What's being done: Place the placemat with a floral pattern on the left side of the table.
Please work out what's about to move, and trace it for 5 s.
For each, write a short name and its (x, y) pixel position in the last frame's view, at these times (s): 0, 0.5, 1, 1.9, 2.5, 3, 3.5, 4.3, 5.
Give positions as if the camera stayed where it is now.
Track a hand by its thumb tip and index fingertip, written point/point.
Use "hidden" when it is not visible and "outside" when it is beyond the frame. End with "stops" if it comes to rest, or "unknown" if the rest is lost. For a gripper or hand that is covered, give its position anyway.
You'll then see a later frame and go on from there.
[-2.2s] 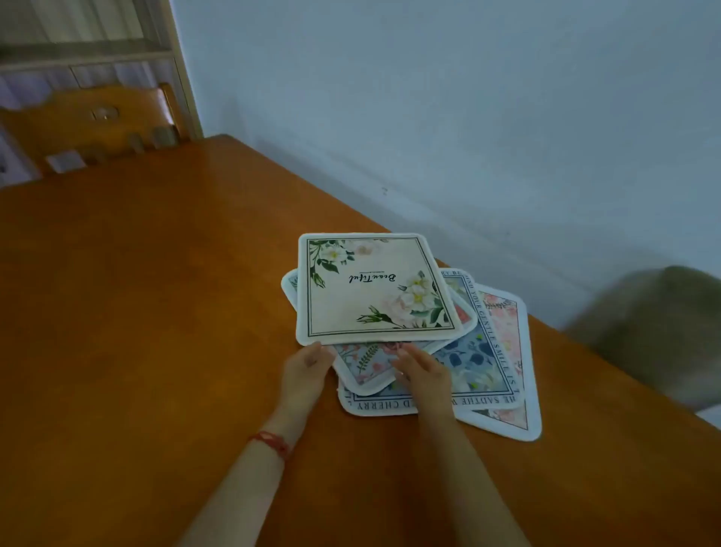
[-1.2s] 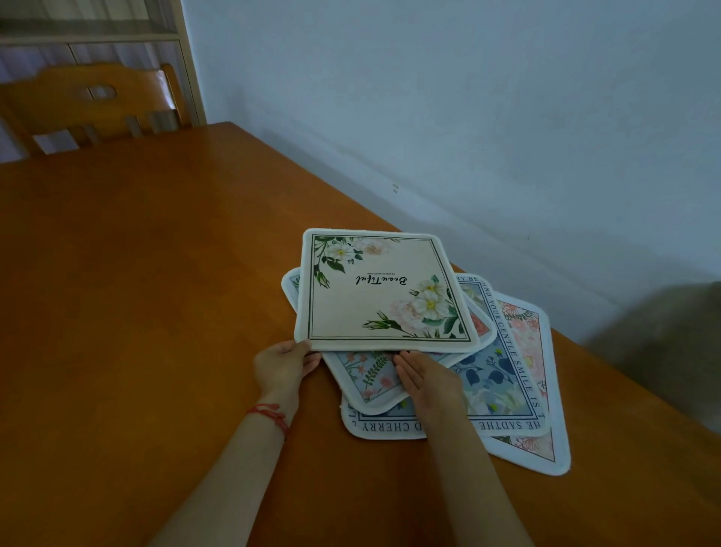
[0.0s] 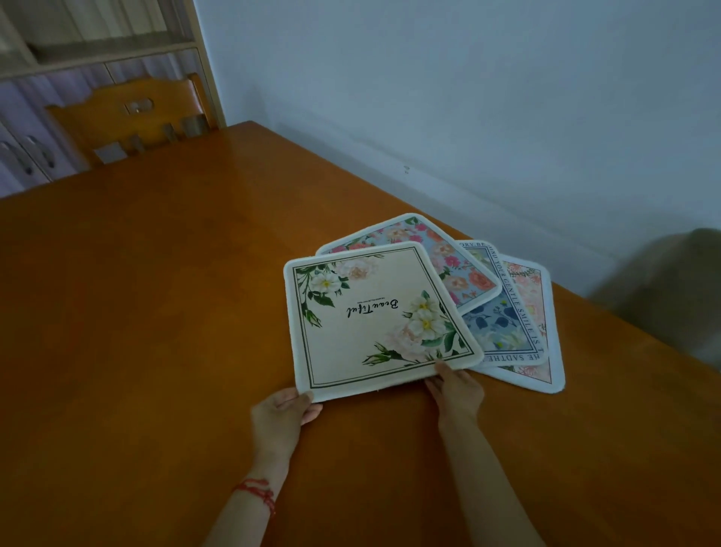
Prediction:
white floral placemat with "Beautiful" lettering: (373, 311) (381, 354) (388, 370) (388, 365) (414, 423) outside hidden hidden hidden
left hand: (310, 392)/(309, 387) (294, 437)/(292, 432) (296, 422)/(297, 413) (307, 353)/(306, 349) (308, 391)/(305, 380) outside/(297, 525) outside unknown
right hand: (432, 364)/(435, 360) (440, 429)/(448, 424) (478, 448)/(480, 445) (473, 370)/(472, 370) (529, 425)/(527, 426) outside unknown

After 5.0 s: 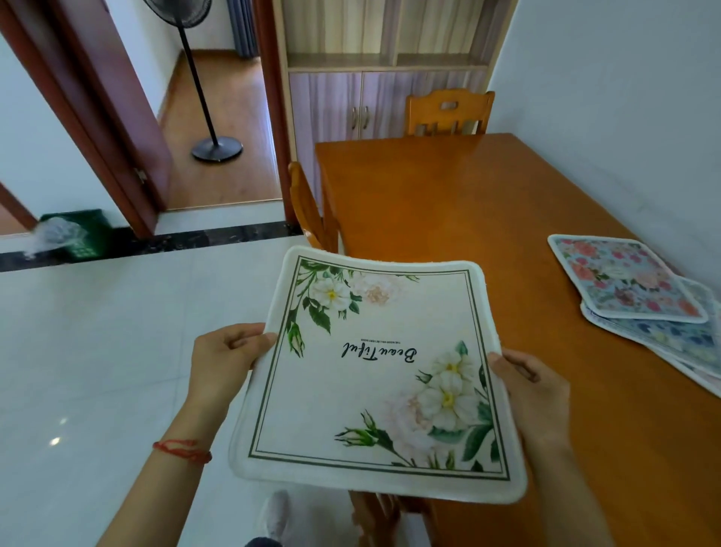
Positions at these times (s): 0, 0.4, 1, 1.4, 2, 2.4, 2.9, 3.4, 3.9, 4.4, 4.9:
white floral placemat with "Beautiful" lettering: (379, 356) (360, 313) (404, 293) (454, 313) (476, 350) (478, 360) (478, 359) (480, 358) stops
left hand: (275, 333)/(272, 326) (277, 280)/(278, 273) (354, 239)/(357, 236) (414, 254)/(419, 250) (454, 291)/(456, 288) (455, 303)/(457, 301) (451, 311)/(457, 303) (429, 330)/(436, 322) (478, 306)/(485, 298) (491, 317)/(503, 311) (455, 315)/(461, 304)
right hand: (488, 354)/(491, 351) (458, 329)/(460, 327) (486, 348)/(486, 348) (526, 381)/(526, 383) (524, 425)/(524, 425) (520, 435)/(519, 437) (513, 415)/(528, 423) (549, 393)/(573, 407) (519, 435)/(543, 449) (473, 423)/(502, 443) (534, 421)/(562, 437)

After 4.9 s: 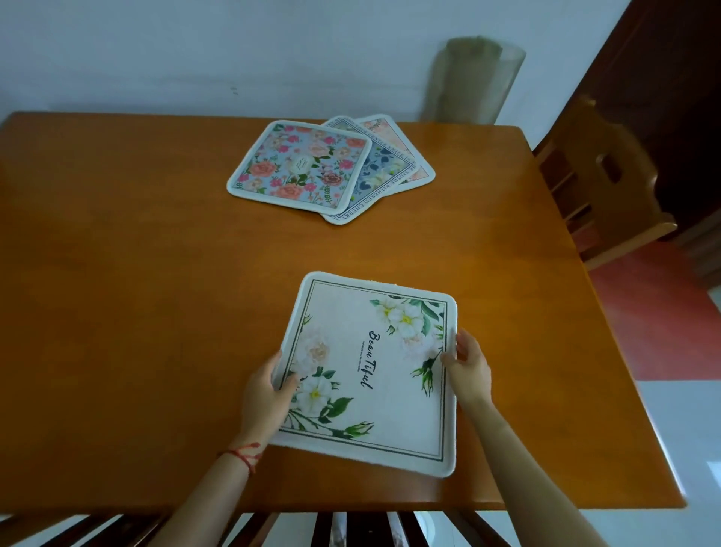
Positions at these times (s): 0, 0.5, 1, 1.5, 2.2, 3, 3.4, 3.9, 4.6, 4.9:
left hand: (301, 371)/(283, 349) (314, 415)/(291, 390) (319, 338)/(308, 307) (331, 308)/(327, 281) (308, 362)/(295, 333) (294, 385)/(281, 362) (295, 387)/(282, 363) (293, 375)/(281, 353) (297, 379)/(287, 355) (324, 390)/(312, 355)
right hand: (444, 348)/(458, 327) (424, 317)/(434, 292) (440, 391)/(455, 368) (433, 431)/(451, 413) (457, 360)/(454, 340) (443, 365)/(443, 344) (441, 376)/(441, 353) (432, 368)/(440, 342) (434, 367)/(445, 342) (423, 379)/(432, 347)

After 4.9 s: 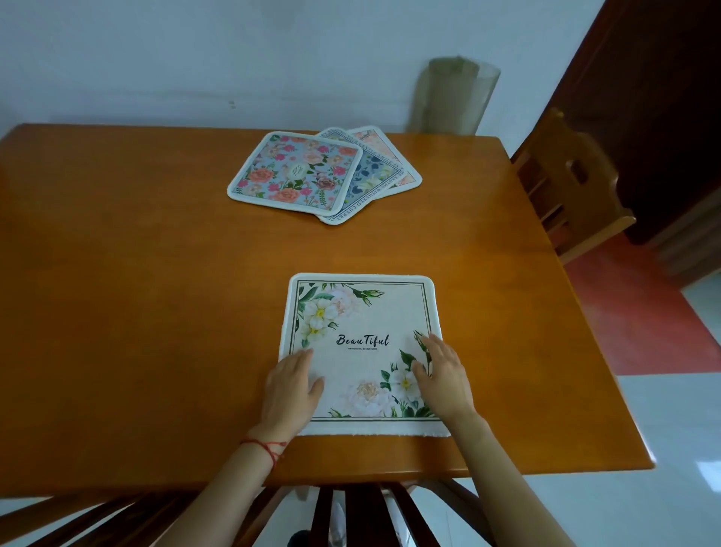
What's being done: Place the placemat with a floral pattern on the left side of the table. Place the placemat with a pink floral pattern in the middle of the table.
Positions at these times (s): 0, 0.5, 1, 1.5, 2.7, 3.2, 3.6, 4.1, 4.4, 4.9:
left hand: (324, 370)/(312, 340) (364, 397)/(345, 372) (522, 462)/(479, 413) (713, 546)/(644, 475) outside outside outside outside outside outside/(716, 220)
right hand: (414, 358)/(423, 330) (440, 388)/(449, 357) (605, 479)/(609, 439) outside outside outside outside outside outside outside

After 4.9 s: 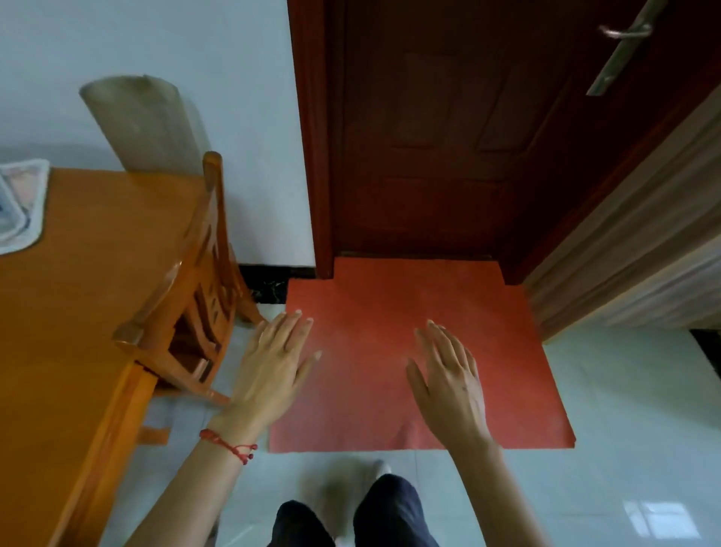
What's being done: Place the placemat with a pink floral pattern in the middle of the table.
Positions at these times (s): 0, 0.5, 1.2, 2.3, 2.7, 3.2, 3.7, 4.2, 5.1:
light blue placemat with pink flowers: (6, 209) (6, 209) (6, 209) (6, 209) (6, 209) (6, 209) outside outside outside
left hand: (317, 339)/(300, 333) (303, 222)/(286, 232) (200, 186)/(184, 200) outside outside outside outside outside outside
right hand: (412, 358)/(419, 336) (380, 204)/(382, 197) (269, 163)/(271, 158) (51, 145)/(47, 148) (6, 145)/outside outside outside outside (3, 189)/outside

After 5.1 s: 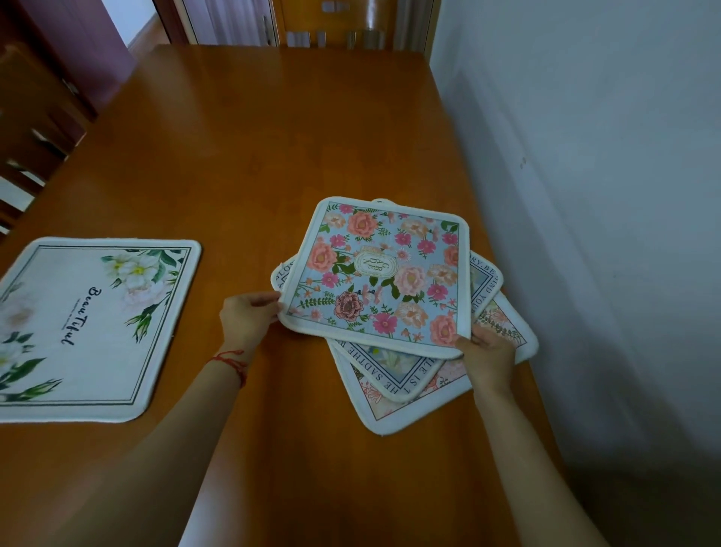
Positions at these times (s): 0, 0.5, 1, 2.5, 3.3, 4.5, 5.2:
light blue placemat with pink flowers: (376, 266) (372, 318) (369, 356) (359, 400) outside hidden hidden
left hand: (280, 303)/(276, 295) (263, 374)/(261, 362) (254, 427)/(251, 412) (255, 384)/(254, 387) outside unknown
right hand: (454, 340)/(457, 323) (462, 410)/(468, 387) (465, 466)/(472, 441) (480, 416)/(483, 407) outside unknown

